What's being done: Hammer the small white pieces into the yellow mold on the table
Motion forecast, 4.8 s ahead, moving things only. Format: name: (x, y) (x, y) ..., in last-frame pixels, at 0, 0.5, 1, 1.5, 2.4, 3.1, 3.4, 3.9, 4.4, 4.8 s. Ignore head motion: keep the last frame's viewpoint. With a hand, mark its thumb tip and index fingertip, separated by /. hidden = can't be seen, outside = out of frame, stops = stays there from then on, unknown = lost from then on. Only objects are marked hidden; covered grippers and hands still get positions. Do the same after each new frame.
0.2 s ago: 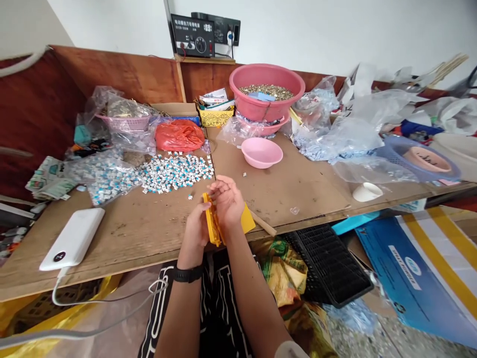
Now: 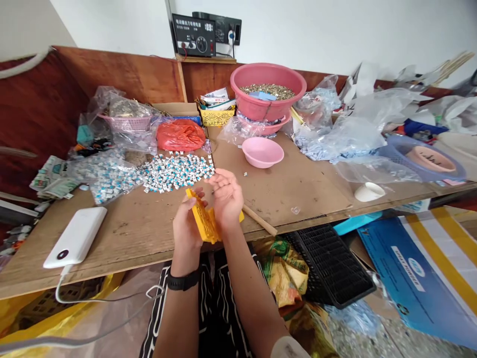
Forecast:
yellow slotted plate: (201, 216) (186, 216) (148, 220) (182, 208) (195, 211) (204, 212) (202, 211) (199, 213) (211, 204) (213, 209)
yellow mold with square holes: (240, 216) (206, 223) (200, 217) (194, 200) (198, 203) (202, 204) (198, 205) (195, 206) (201, 198) (207, 197)
left hand: (194, 198)/(199, 192) (171, 201)/(180, 196) (126, 216)/(137, 198) (214, 227)/(171, 181) (218, 223)/(190, 178) (225, 221)/(200, 177) (224, 222)/(196, 177) (220, 220)/(194, 178) (211, 211)/(195, 183) (208, 208)/(200, 199)
right hand: (233, 178)/(218, 174) (197, 203)/(204, 202) (196, 218)/(202, 211) (196, 220)/(186, 181) (196, 225)/(187, 191) (206, 219)/(192, 190) (207, 219)/(193, 190) (200, 220)/(187, 192) (210, 203)/(214, 190) (230, 201)/(219, 195)

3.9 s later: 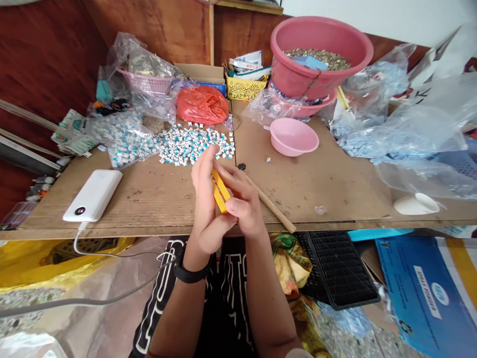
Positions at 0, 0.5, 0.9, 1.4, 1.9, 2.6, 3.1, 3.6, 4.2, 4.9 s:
yellow slotted plate: (218, 195) (232, 186) (236, 193) (238, 200) (235, 197) (248, 187) (231, 189) (231, 194) (238, 188) (228, 182)
yellow mold with square holes: (223, 188) (230, 177) (238, 177) (240, 184) (238, 179) (251, 179) (234, 185) (233, 188) (241, 182) (232, 177)
left hand: (244, 208)/(217, 151) (233, 195)/(217, 157) (231, 192)/(220, 179) (227, 193)/(220, 189) (217, 185)/(221, 176) (238, 193)/(236, 183) (230, 197)/(218, 179) (241, 200)/(228, 189) (232, 193)/(230, 180) (223, 190)/(218, 181)
right hand: (220, 204)/(206, 167) (231, 185)/(236, 170) (261, 187)/(243, 177) (258, 189)/(247, 185) (253, 183)/(243, 181) (257, 186)/(276, 148) (242, 189)/(240, 179) (251, 190)/(244, 184) (238, 187)/(237, 179) (231, 185)/(233, 166)

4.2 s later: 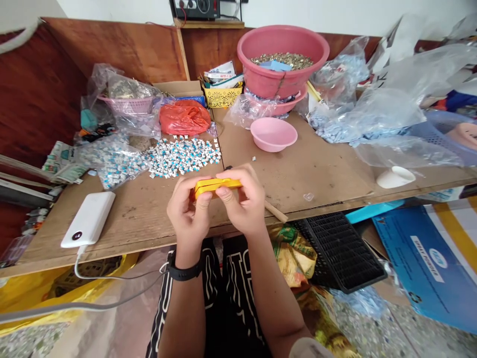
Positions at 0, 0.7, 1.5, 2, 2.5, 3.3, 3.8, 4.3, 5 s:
yellow slotted plate: (218, 188) (210, 184) (206, 180) hidden hidden hidden hidden hidden hidden
yellow mold with square holes: (217, 182) (210, 179) (204, 174) (225, 188) (218, 193) (215, 204) stops
left hand: (212, 193)/(211, 183) (207, 192)/(202, 186) (207, 184)/(203, 181) (187, 178)/(191, 177) (184, 173)/(184, 173) (201, 179)/(201, 177) (211, 192)/(215, 195) (210, 193)/(205, 201) (210, 191)/(210, 194)
right hand: (216, 187)/(217, 181) (211, 187)/(212, 170) (235, 169)/(233, 165) (222, 181)/(225, 181) (223, 190)/(221, 180) (234, 178)/(228, 179) (208, 225)/(213, 199) (212, 224)/(214, 200) (211, 222)/(213, 201)

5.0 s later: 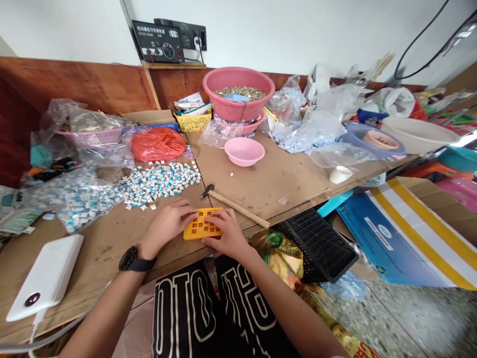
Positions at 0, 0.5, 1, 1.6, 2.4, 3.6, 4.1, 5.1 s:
wooden-handled hammer: (236, 207) (233, 200) (223, 211) (231, 212) (237, 209) (228, 210) (245, 195) (243, 196)
small white and blue piece: hidden hidden hidden hidden (191, 207) (203, 213) stops
left hand: (196, 213)/(197, 216) (188, 212)/(191, 203) (174, 203)/(181, 201) (186, 209)/(187, 211) (191, 206)/(196, 206) (185, 203)/(186, 199) (149, 200)/(152, 200) (214, 212)/(215, 213)
right hand: (202, 244)/(201, 222) (242, 206)/(243, 208) (237, 226)/(236, 232) (239, 222)/(241, 234) (245, 216)/(241, 228) (243, 224)/(244, 232) (249, 207)/(247, 216) (249, 206)/(246, 215)

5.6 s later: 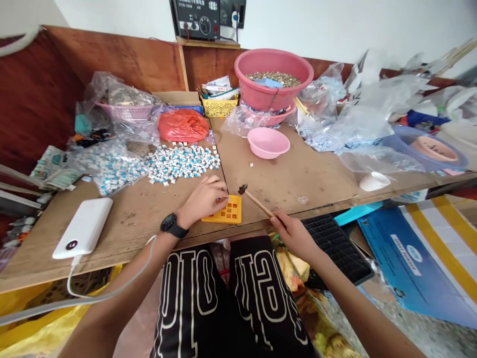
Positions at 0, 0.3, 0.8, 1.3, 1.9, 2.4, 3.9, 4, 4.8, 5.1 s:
wooden-handled hammer: (259, 204) (257, 206) (246, 208) (258, 201) (260, 201) (262, 205) (250, 216) (249, 216) (244, 212) (233, 213)
left hand: (228, 200)/(226, 204) (229, 201)/(227, 205) (195, 175)/(198, 174) (166, 184)/(167, 185) (157, 190)/(155, 194) (215, 199)/(217, 198) (210, 204)/(205, 210) (210, 203)/(207, 208) (210, 202)/(209, 200) (205, 211)/(207, 198)
right hand: (272, 219)/(273, 226) (269, 220)/(271, 228) (262, 223)/(265, 232) (268, 216)/(264, 228) (269, 215)/(264, 226) (271, 219)/(266, 229) (259, 230)/(254, 241) (259, 231)/(254, 242) (256, 227)/(259, 238) (247, 223)/(251, 233)

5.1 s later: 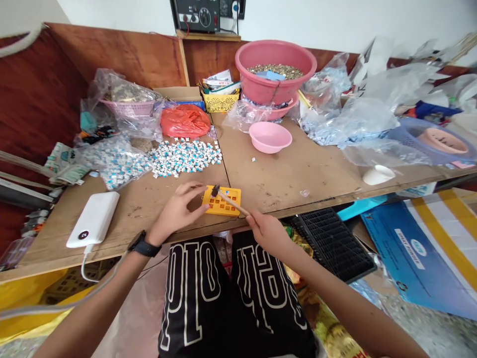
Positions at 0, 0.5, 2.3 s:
wooden-handled hammer: (236, 206) (260, 188) (265, 187)
left hand: (208, 204)/(210, 191) (178, 180)/(178, 181) unknown
right hand: (249, 215)/(253, 225) (266, 201)/(260, 209) (272, 199)/(264, 208)

